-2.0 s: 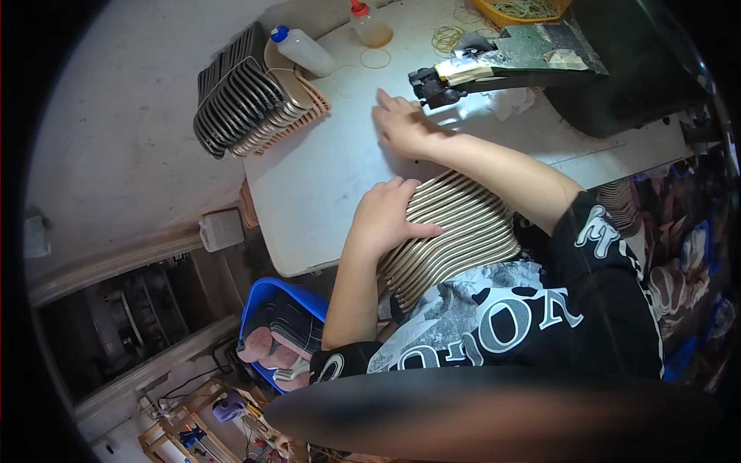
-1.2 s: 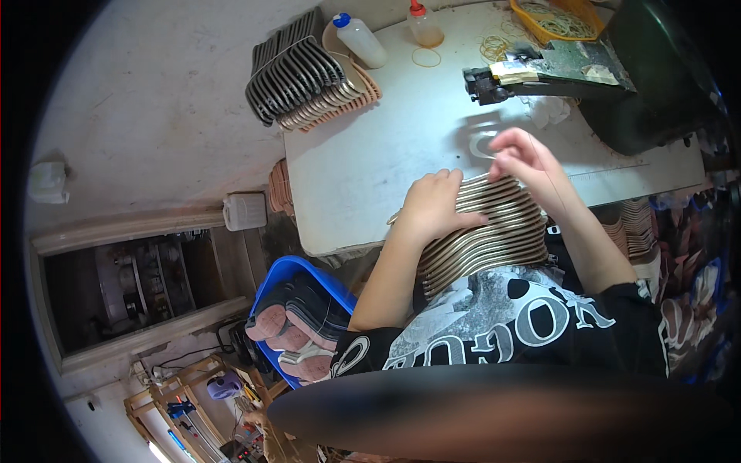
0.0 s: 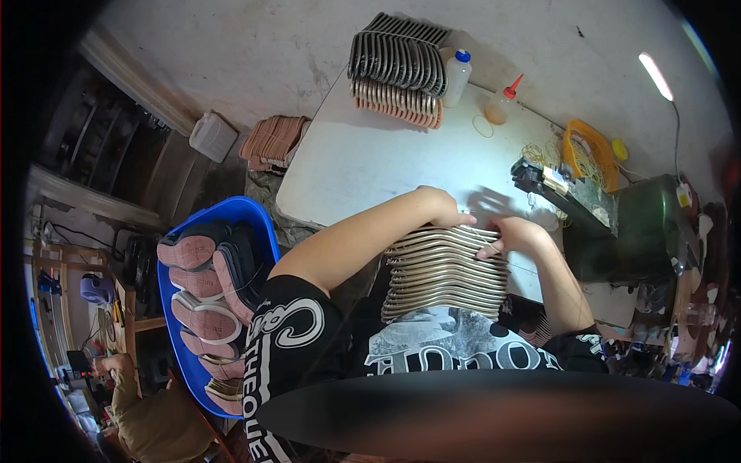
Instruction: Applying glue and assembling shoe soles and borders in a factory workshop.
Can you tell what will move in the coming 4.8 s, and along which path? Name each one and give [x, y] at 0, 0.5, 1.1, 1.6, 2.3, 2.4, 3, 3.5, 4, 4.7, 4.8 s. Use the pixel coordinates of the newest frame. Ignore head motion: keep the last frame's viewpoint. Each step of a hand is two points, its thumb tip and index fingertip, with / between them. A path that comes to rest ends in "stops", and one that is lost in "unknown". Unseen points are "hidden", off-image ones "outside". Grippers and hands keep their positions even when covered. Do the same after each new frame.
stack of gold insoles: [446, 272] [440, 272] [432, 271] [417, 218] [413, 220] [414, 221] [424, 221] [427, 186] [412, 20] [397, 28] [397, 28]
thin rubber band: [474, 242] [464, 250] [445, 265] [427, 199] [411, 208] [415, 209] [427, 216] [422, 207] outside hidden hidden
left hand: [473, 222]/[444, 219] [428, 228]/[414, 226] [405, 237]/[396, 229] [385, 199]/[379, 174] [379, 180]/[372, 179] [394, 184]/[389, 185] [396, 190]/[384, 194] [389, 182]/[380, 148] [353, 28]/outside [288, 185]/[270, 163] [240, 229]/[220, 213]
right hand: [481, 261]/[489, 235] [495, 297]/[488, 281] [477, 309]/[468, 305] [473, 201]/[475, 193] [448, 238]/[455, 228] [446, 234]/[455, 229] [459, 242]/[456, 242] [451, 227]/[446, 210] [454, 34]/[449, 3] [430, 241]/[421, 212] [436, 251]/[426, 226]

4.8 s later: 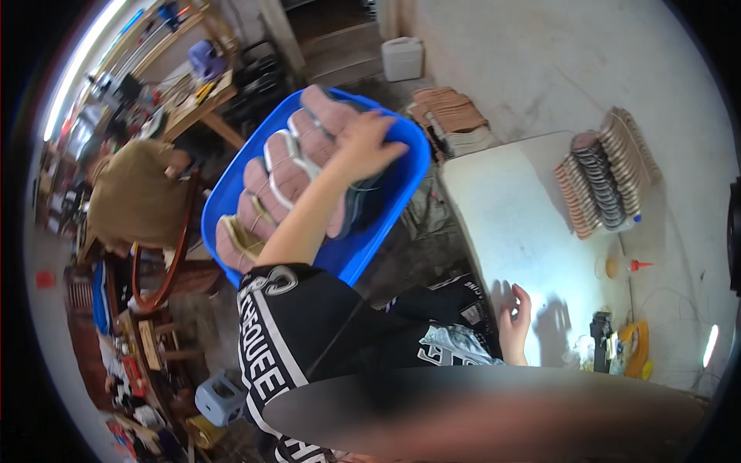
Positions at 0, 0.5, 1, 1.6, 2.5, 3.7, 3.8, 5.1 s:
stack of black and pink insoles: [351, 206] [351, 206] [358, 184] [354, 185] [354, 185] hidden hidden [360, 184]
left hand: [401, 151]/[395, 123] [250, 220]/[248, 226] [323, 204]/[335, 216] [316, 214]/[336, 208] [329, 202]/[353, 193] unknown
right hand: [505, 309]/[516, 287] [507, 298]/[508, 283] [504, 304]/[504, 294] [503, 303]/[502, 295] [502, 305]/[502, 299] [359, 251]/[369, 185] [353, 243]/[351, 181] [369, 195]/[380, 197]

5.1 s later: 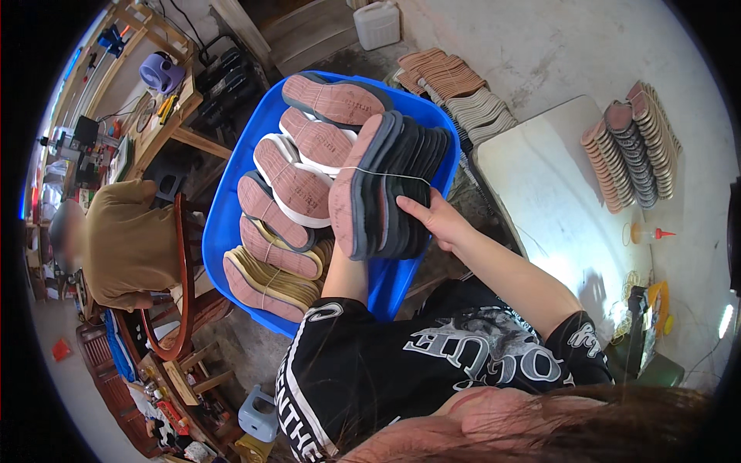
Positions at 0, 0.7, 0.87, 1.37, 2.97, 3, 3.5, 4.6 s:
stack of black and pink insoles: [388, 185] [379, 187] [384, 188] [384, 192] [410, 234] [413, 233] [559, 256] [559, 242]
thin rubber band: [388, 175] [370, 183] [376, 188] [374, 206] [397, 245] [399, 241] [563, 250] [557, 223]
right hand: [400, 197]/[406, 191] [413, 185]/[407, 182] [425, 171]/[412, 171] [466, 139]/[418, 144] [457, 206]/[465, 179] [467, 203]/[470, 180] [628, 231]/[627, 231] [565, 238]/[561, 243]

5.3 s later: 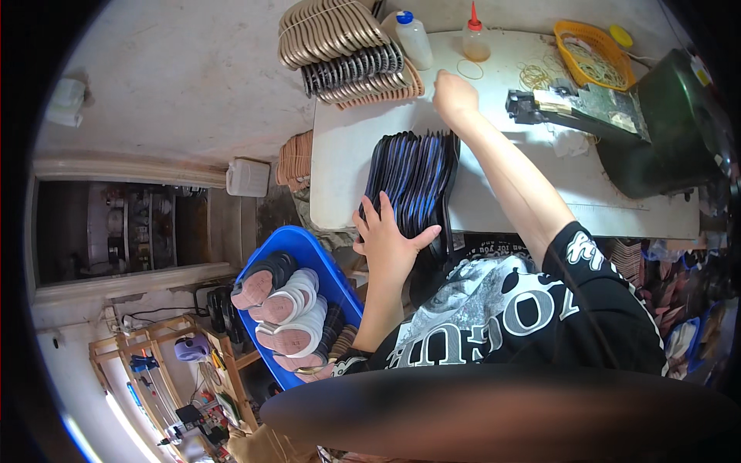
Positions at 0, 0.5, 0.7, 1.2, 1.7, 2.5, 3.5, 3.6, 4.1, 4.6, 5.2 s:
stack of black and pink insoles: [411, 188] [397, 192] [402, 186] [390, 193] [398, 186] [397, 162] [373, 185] [371, 185] [394, 188] stops
thin rubber band: [439, 83] [404, 71] [408, 83] [424, 99] hidden hidden hidden hidden hidden hidden hidden
black-edged pink insole: hidden hidden hidden hidden hidden hidden [439, 164] [431, 161] [498, 144] [519, 131] [532, 113]
left hand: [437, 233]/[380, 198] [412, 229]/[361, 198] [406, 205]/[361, 177] [434, 189]/[390, 139] [425, 181]/[386, 139] [361, 180]/[327, 178] [304, 190]/[318, 199] [304, 191]/[313, 202] [508, 134]/[502, 128] [541, 119]/[517, 97] [532, 83]/[512, 75]
right hand: [442, 87]/[443, 85] [413, 72]/[414, 71] [410, 85]/[413, 88] [427, 103]/[428, 103] [467, 90]/[471, 87] [436, 201]/[428, 178] [459, 193]/[458, 183] [465, 198]/[464, 186] [553, 141]/[505, 167] [534, 152]/[528, 167] [552, 161]/[538, 155]

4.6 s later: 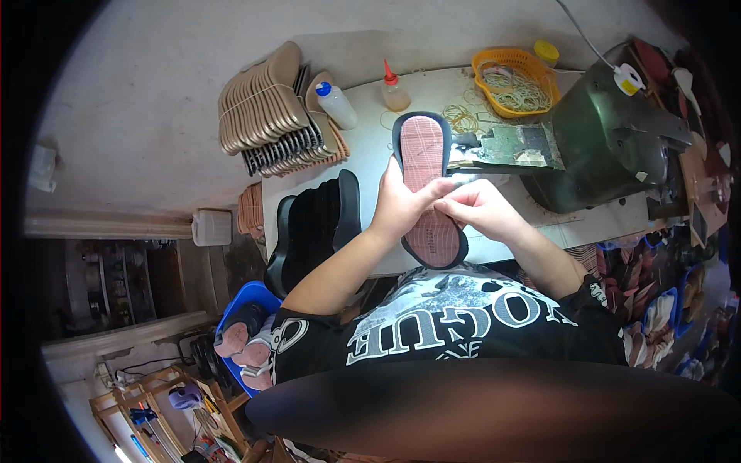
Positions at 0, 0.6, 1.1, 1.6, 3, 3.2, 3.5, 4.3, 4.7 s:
black-edged pink insole: [427, 189] [445, 162] [435, 155] [419, 148] [426, 214] [453, 207] [446, 188] [434, 139] [423, 139]
left hand: [444, 177]/[425, 156] [445, 132]/[428, 125] [433, 111]/[403, 95] [437, 162]/[426, 140] [439, 160]/[422, 182] [446, 162]/[428, 195] [440, 158]/[415, 170] [428, 108]/[410, 72] [431, 148]/[425, 129]
right hand: [442, 204]/[440, 217] [463, 207]/[453, 200] [451, 198]/[438, 205] [450, 168]/[432, 175] [445, 186]/[439, 189] [448, 214]/[440, 205] [444, 184]/[434, 185] [444, 176]/[433, 183] [449, 156]/[430, 170]

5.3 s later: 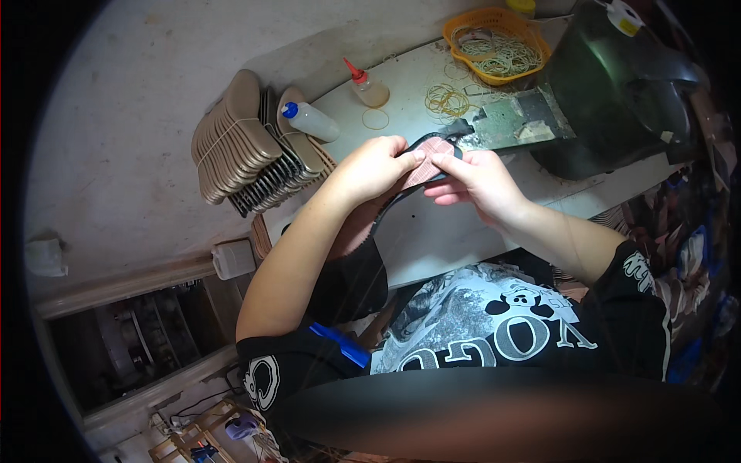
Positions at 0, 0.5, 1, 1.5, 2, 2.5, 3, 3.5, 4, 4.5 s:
black-edged pink insole: [388, 191] [477, 207] [459, 177] [406, 203] [436, 223] [428, 231] [425, 214] [441, 195] [446, 187] [418, 162]
left hand: [420, 157]/[402, 167] [441, 155]/[427, 189] [423, 126]/[401, 162] [389, 170]/[397, 166] [439, 216]/[437, 213] [417, 215]/[423, 211] [418, 197]/[393, 174] [436, 175]/[417, 157] [420, 130]/[406, 143] [364, 114]/[391, 113]
right hand: [438, 152]/[428, 168] [466, 188]/[466, 192] [484, 191]/[473, 194] [440, 227]/[447, 206] [475, 234]/[478, 228] [449, 228]/[458, 214] [449, 215]/[455, 200] [476, 197]/[479, 193] [475, 228]/[463, 238] [448, 173]/[440, 199]

